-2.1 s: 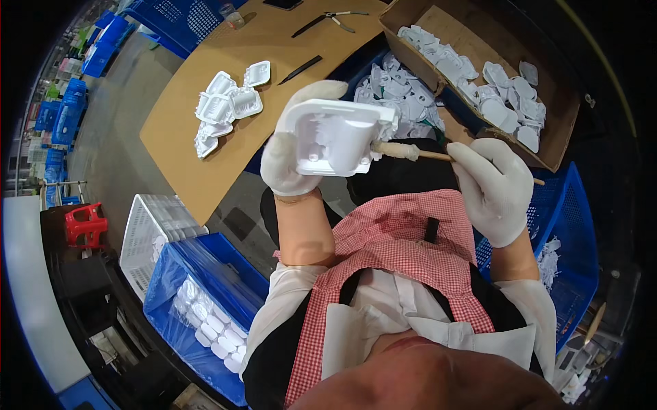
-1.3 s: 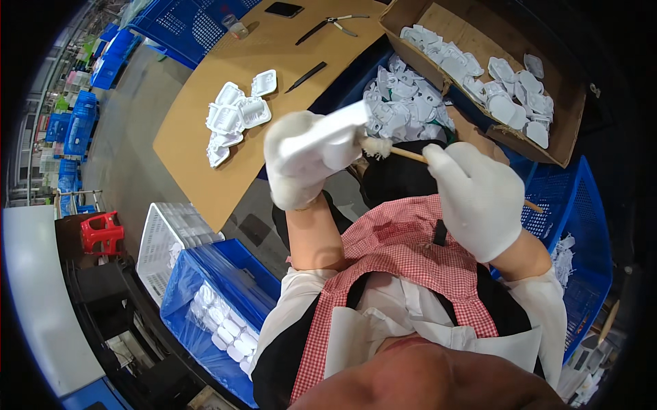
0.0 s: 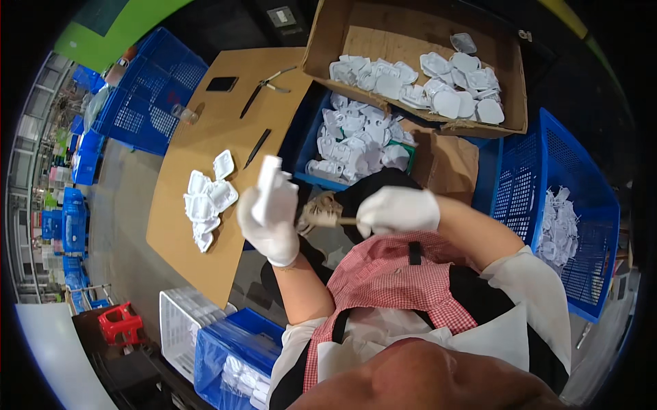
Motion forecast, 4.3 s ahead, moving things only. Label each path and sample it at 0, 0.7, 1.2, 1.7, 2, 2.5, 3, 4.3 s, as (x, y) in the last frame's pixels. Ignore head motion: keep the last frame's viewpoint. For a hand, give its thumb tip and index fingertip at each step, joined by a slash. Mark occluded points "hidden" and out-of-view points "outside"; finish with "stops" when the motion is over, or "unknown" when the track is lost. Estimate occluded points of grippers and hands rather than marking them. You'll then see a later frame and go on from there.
wooden stick with cotton tip: (347, 220) (402, 94) (389, 113) (365, 149) (363, 212) (368, 181) (361, 216) (360, 88)
white plastic casing with rounded compartment: (271, 191) (213, 186) (214, 181) stops
white plastic casing with rounded compartment: hidden hidden (344, 76) (305, 129) (292, 185) (268, 234) (248, 245) (276, 209)
left hand: (283, 218)/(250, 186) (211, 186)/(197, 194) (239, 181)/(214, 170) (313, 129)/(305, 102) (305, 240)/(258, 142) (304, 285)/(227, 201) (235, 293)/(210, 202) (251, 189)/(298, 171)
right hand: (362, 224)/(370, 236) (402, 113)/(404, 112) (344, 74)/(354, 72) (345, 144)/(335, 130) (350, 195)/(332, 184) (390, 187)/(370, 172) (387, 209)/(365, 197) (302, 190)/(268, 181)

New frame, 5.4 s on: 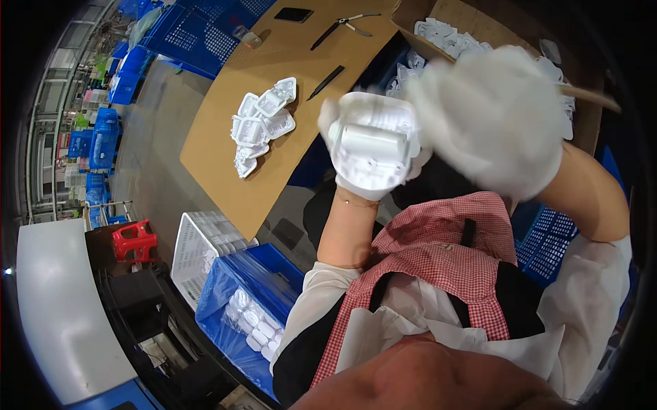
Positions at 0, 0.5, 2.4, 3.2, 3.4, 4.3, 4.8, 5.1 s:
wooden stick with cotton tip: (570, 91) (449, 126) (465, 138) (493, 79) (514, 92) (614, 150) (549, 94) (505, 73)
white plastic casing with rounded compartment: (374, 140) (344, 133) (273, 113) (308, 81) stops
left hand: (309, 106)/(405, 91) (273, 129)/(374, 75) (280, 112)/(278, 108) (373, 108)/(376, 108) (406, 117)/(408, 122) (401, 138)/(404, 142) (391, 144)/(394, 147) (402, 145)/(404, 148)
right hand: (458, 122)/(437, 101) (465, 133)/(464, 119) (475, 147)/(475, 147) (492, 84)/(495, 89) (512, 104)/(512, 99) (611, 160)/(613, 153) (529, 95)/(531, 89) (507, 82)/(504, 76)

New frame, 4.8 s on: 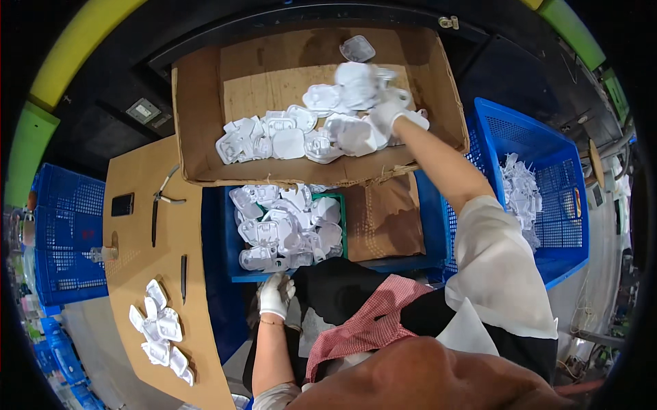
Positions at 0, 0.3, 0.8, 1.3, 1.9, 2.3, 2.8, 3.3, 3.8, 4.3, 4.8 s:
wooden stick with cotton tip: (380, 94) (323, 127) (375, 105) (355, 103) (352, 117) (363, 114) (392, 109) (398, 69) (394, 100) (387, 108) (353, 117)
white square plastic cover: (407, 124) (407, 124) (407, 124) (407, 124) (407, 124) (407, 124) (397, 127) (381, 93) hidden hidden hidden
white molded plastic shell: hidden hidden hidden hidden hidden hidden hidden (406, 128) (406, 128) (401, 130) (368, 138)
left hand: (273, 282)/(278, 279) (281, 276)/(286, 273) (280, 275)/(287, 272) (281, 274)/(286, 271) (280, 276)/(286, 273) (281, 275)/(286, 272) (279, 272)/(284, 270) (279, 260)/(284, 260) (276, 269)/(281, 266) stops
right hand: (362, 115)/(360, 107) (330, 136)/(324, 130) (359, 105)/(361, 108) (348, 114)/(347, 116) (351, 129)/(352, 135) (352, 127)/(362, 128) (396, 122)/(406, 117) (387, 88)/(390, 84) (395, 105)/(399, 105) (381, 123)/(386, 122) (357, 138)/(356, 137)

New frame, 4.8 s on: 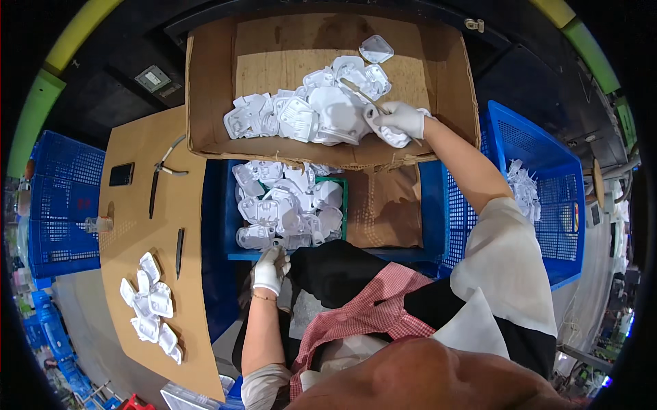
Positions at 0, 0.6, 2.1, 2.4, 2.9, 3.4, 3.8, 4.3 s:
wooden stick with cotton tip: (374, 102) (396, 91) (167, 175) (164, 179) (166, 185) stops
white plastic casing with loop handle: hidden hidden hidden hidden hidden hidden (349, 164) (348, 136)
left hand: (274, 248)/(279, 246) (275, 242)/(281, 239) (254, 246)/(263, 245) (240, 251)/(249, 244) (210, 284)/(215, 278) (225, 288)/(229, 280) (253, 271)/(256, 266) (269, 241)/(272, 237)
right hand: (374, 124)/(373, 123) (389, 100)/(389, 110) (179, 178)/(178, 169) (179, 185)/(175, 173) (169, 217)/(162, 206) (228, 264)/(224, 257) (287, 242)/(281, 237) (348, 133)/(359, 127)

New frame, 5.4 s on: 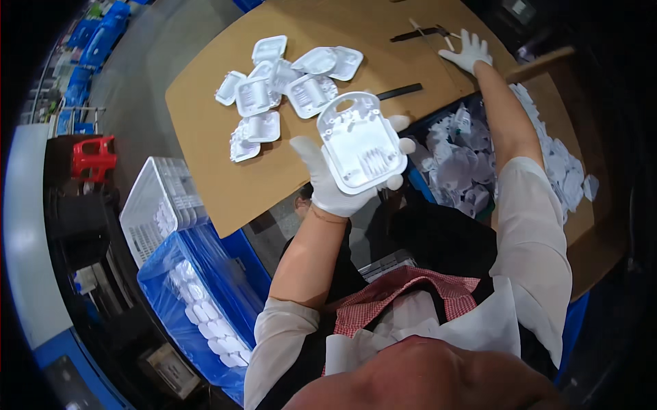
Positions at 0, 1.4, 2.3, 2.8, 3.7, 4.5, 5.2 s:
cutting pliers: (448, 37) (506, 321) (494, 318) (487, 303) (510, 346) (496, 357) (504, 339)
white plastic casing with loop handle: (360, 143) (523, 377) (461, 381) (476, 398) outside outside (535, 384)
left hand: (287, 139)/(371, 101) (463, 342)/(520, 261) (450, 327)/(463, 335) (447, 379)/(481, 341) outside/(494, 301) outside/(511, 305) (501, 362)/(528, 288)
right hand: (443, 53)/(464, 28) (501, 338)/(526, 313) (476, 334)/(463, 320) (487, 313)/(479, 308) (514, 357)/(526, 341) (512, 361)/(511, 354) (521, 346)/(518, 335)

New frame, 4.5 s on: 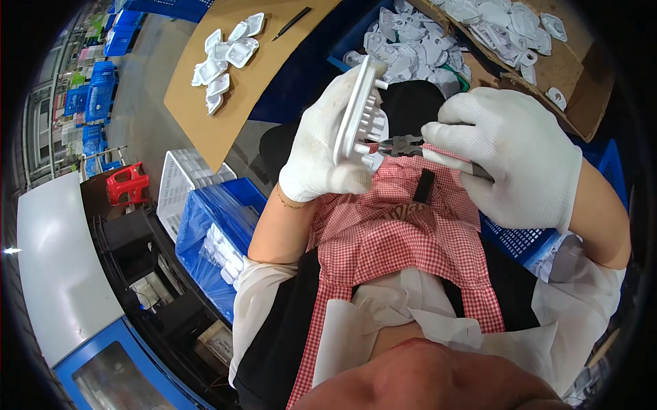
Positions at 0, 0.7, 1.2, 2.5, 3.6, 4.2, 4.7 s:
cutting pliers: (421, 148) (424, 126) (443, 85) (449, 71) (445, 120) (508, 99) (492, 19)
white plastic casing with loop handle: (360, 113) (376, 83) (402, 51) (389, 34) (404, 93) (443, 48) (352, 53)
left hand: (364, 185)/(370, 68) (396, 128)/(387, 48) (411, 61)/(408, 21) (385, 50)/(406, 12) (404, 219)/(400, 34) (457, 77)/(436, 18) (365, 52)/(372, 50)
right hand: (473, 163)/(449, 142) (479, 142)/(454, 121) (478, 101)/(459, 80) (443, 90)/(439, 66) (490, 138)/(483, 111) (522, 118)/(516, 105) (501, 41)/(504, 38)

